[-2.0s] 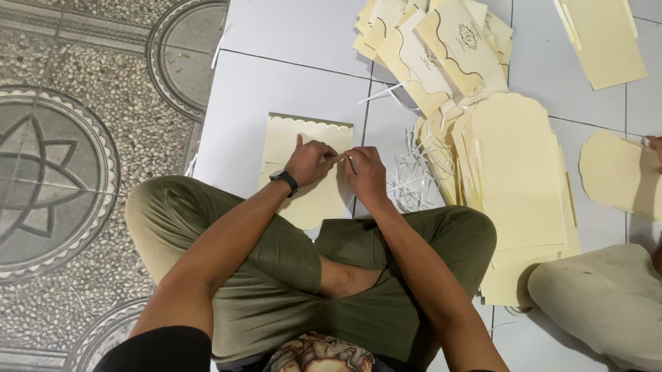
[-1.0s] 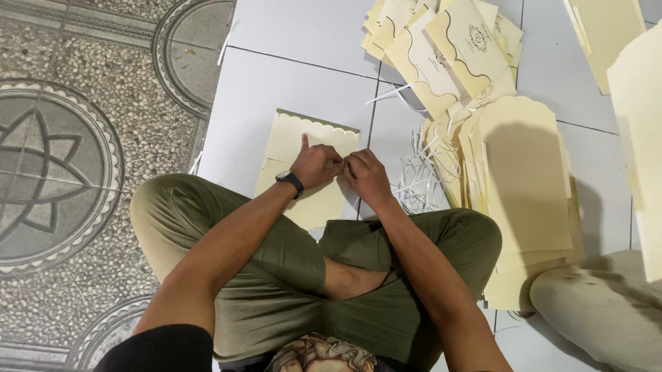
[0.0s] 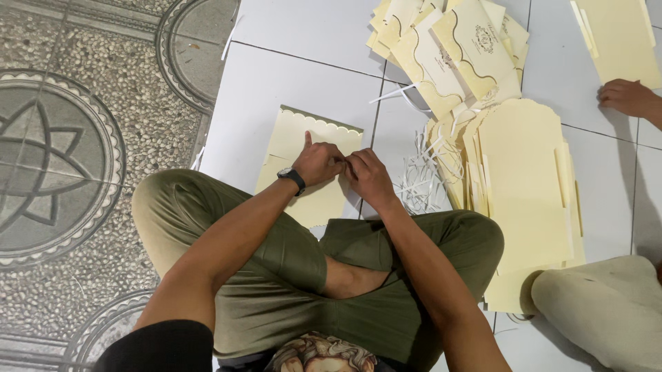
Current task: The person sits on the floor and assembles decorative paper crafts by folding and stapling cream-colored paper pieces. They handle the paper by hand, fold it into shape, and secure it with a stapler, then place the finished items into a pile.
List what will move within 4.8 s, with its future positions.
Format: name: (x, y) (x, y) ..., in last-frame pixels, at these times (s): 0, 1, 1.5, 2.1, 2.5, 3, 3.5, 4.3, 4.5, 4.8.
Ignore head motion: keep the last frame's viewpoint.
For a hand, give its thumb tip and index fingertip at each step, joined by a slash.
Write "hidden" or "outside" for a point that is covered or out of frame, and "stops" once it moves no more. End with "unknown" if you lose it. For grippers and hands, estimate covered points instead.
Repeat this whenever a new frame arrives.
cream scalloped envelope with gold ornament: (310, 165) (309, 162) (309, 162) (309, 163) (306, 161) (306, 160) (304, 161) (329, 144) (338, 117) (344, 103)
white tape backing strip: hidden (367, 175) (431, 152) hidden hidden hidden hidden hidden hidden hidden
left hand: (340, 165)/(343, 162) (341, 160)/(339, 159) (337, 159)/(336, 155) (338, 160)/(339, 158) (339, 167)/(338, 164) (343, 172)/(353, 149) (346, 174)/(333, 124) (326, 115)/(326, 100) (314, 93)/(301, 80) (307, 121)/(300, 121)
right hand: (348, 163)/(347, 161) (374, 153)/(378, 152) (452, 143)/(438, 146) (351, 172)/(352, 159) (346, 184)/(345, 176) (337, 202)/(345, 202) (347, 167)/(359, 143) (359, 135)/(371, 139) (385, 137)/(399, 114) (392, 144)/(388, 134)

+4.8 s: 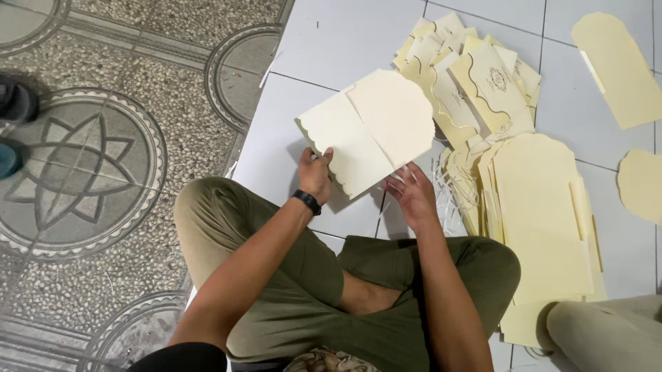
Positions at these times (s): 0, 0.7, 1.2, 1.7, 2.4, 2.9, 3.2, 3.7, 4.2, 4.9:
cream scalloped envelope with gold ornament: (365, 132) (357, 172) (358, 181) (349, 195) (359, 193) (352, 183) (348, 181) (345, 170) (337, 161) (338, 167)
left hand: (331, 146)/(324, 146) (332, 161)/(324, 145) (329, 174)/(335, 164) (326, 162)/(334, 156) (316, 131)/(340, 153) (326, 154)/(335, 133) (339, 148)/(343, 143) (346, 146)/(349, 144) (328, 181)/(343, 142) (309, 201)/(336, 152)
right hand: (408, 170)/(404, 162) (395, 178)/(395, 167) (391, 183)/(398, 177) (390, 183)/(392, 176) (402, 177)/(402, 173) (419, 175)/(405, 160) (393, 180)/(395, 173) (381, 185)/(384, 181) (368, 197)/(356, 185) (356, 201)/(354, 151)

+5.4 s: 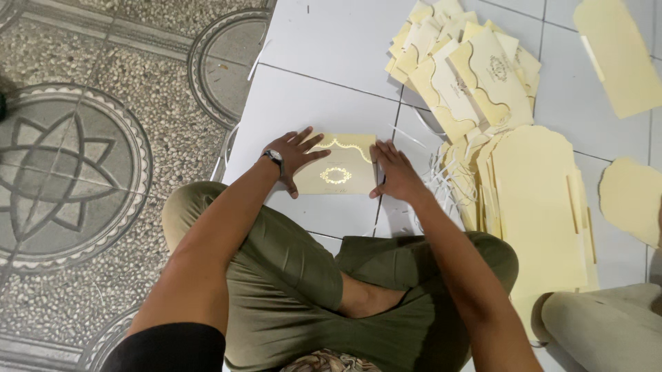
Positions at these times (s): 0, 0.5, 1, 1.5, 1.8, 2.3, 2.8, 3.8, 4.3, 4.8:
cream scalloped envelope with gold ornament: (335, 164) (343, 182) (413, 120) (509, 54) stops
cream scalloped envelope blank: (539, 207) (539, 207) (539, 207) (539, 207) (536, 206) (563, 124) (351, 137) (351, 142) (361, 125) (362, 123)
left hand: (290, 201)/(327, 151) (324, 190)/(320, 150) (343, 169)/(342, 150) (330, 200)/(334, 148) (329, 200)/(334, 149) (335, 168)/(334, 147) (336, 146)/(337, 125) (298, 180)/(313, 167) (315, 159)/(312, 161) (334, 162)/(319, 116)
right hand: (366, 198)/(371, 148) (380, 180)/(390, 173) (444, 129)/(453, 122) (500, 161)/(506, 159) (495, 195)/(496, 194) (527, 133)/(535, 133) (341, 132)/(340, 115) (388, 194)/(376, 177) (385, 168)/(393, 162) (387, 169)/(398, 144)

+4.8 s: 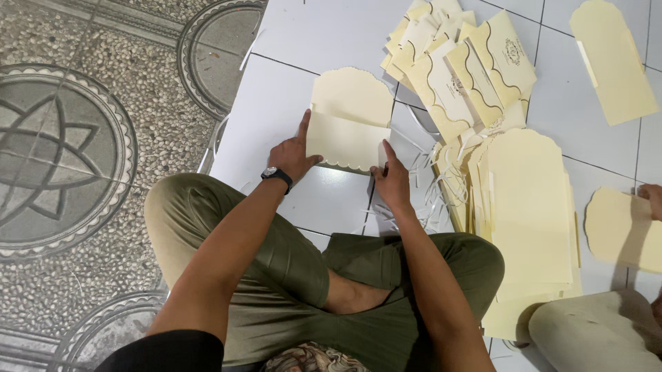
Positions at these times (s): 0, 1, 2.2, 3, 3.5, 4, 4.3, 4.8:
cream scalloped envelope blank: (350, 120) (349, 120) (349, 121) (325, 144) (321, 150) (318, 158) (316, 157) (319, 151)
left hand: (320, 159)/(306, 111) (305, 159)/(318, 139) (338, 165)/(322, 130) (316, 187)/(327, 174) (331, 172)/(330, 173) (336, 174)/(339, 173) stops
right hand: (374, 168)/(387, 142) (373, 170)/(374, 152) (365, 170)/(374, 150) (348, 189)/(340, 177) (345, 189)/(342, 177) (350, 178)/(349, 175) (349, 176)/(349, 175) (343, 174)/(346, 173)

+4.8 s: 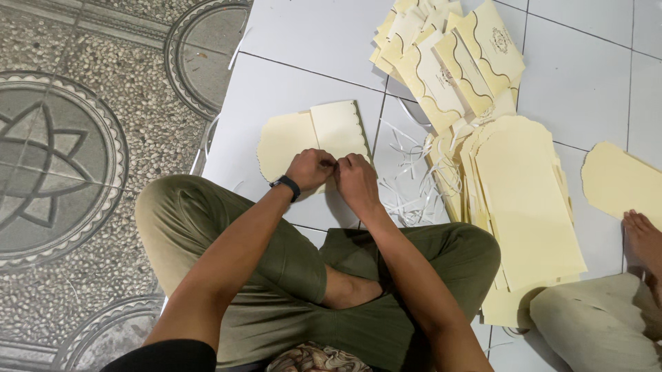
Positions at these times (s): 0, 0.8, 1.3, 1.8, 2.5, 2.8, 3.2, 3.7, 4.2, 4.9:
white tape backing strip: hidden hidden hidden hidden hidden hidden hidden hidden (340, 169) (370, 168)
right hand: (339, 168)/(341, 167) (343, 170)/(342, 167) (343, 171)/(341, 168) (342, 170)/(342, 168) (342, 167)/(342, 165) (342, 169)/(341, 168) (343, 169)/(342, 168) (341, 169)/(342, 169) (345, 171)/(348, 169) (375, 166)/(375, 166)

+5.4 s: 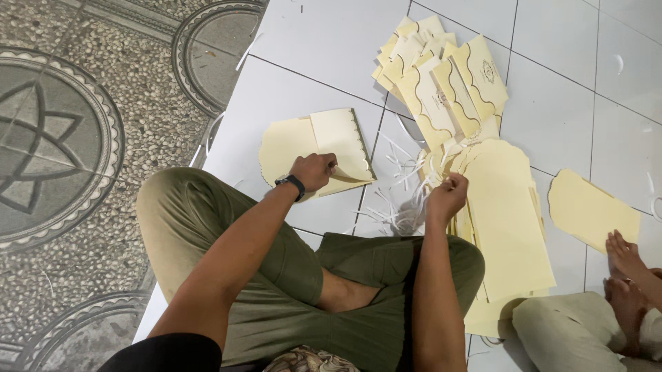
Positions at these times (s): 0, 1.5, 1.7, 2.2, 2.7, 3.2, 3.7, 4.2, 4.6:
left hand: (332, 169)/(332, 169) (339, 190)/(337, 186) (337, 190)/(346, 179) (332, 194)/(336, 150) (318, 197)/(338, 158) (336, 174)/(343, 160) (341, 166)/(340, 165) stops
right hand: (450, 182)/(451, 174) (360, 193)/(352, 182) (361, 198)/(352, 181) (358, 217)/(348, 197) (342, 222)/(329, 211) (353, 175)/(355, 163) (353, 168)/(352, 150) (352, 171)/(348, 153) (348, 170)/(346, 154)

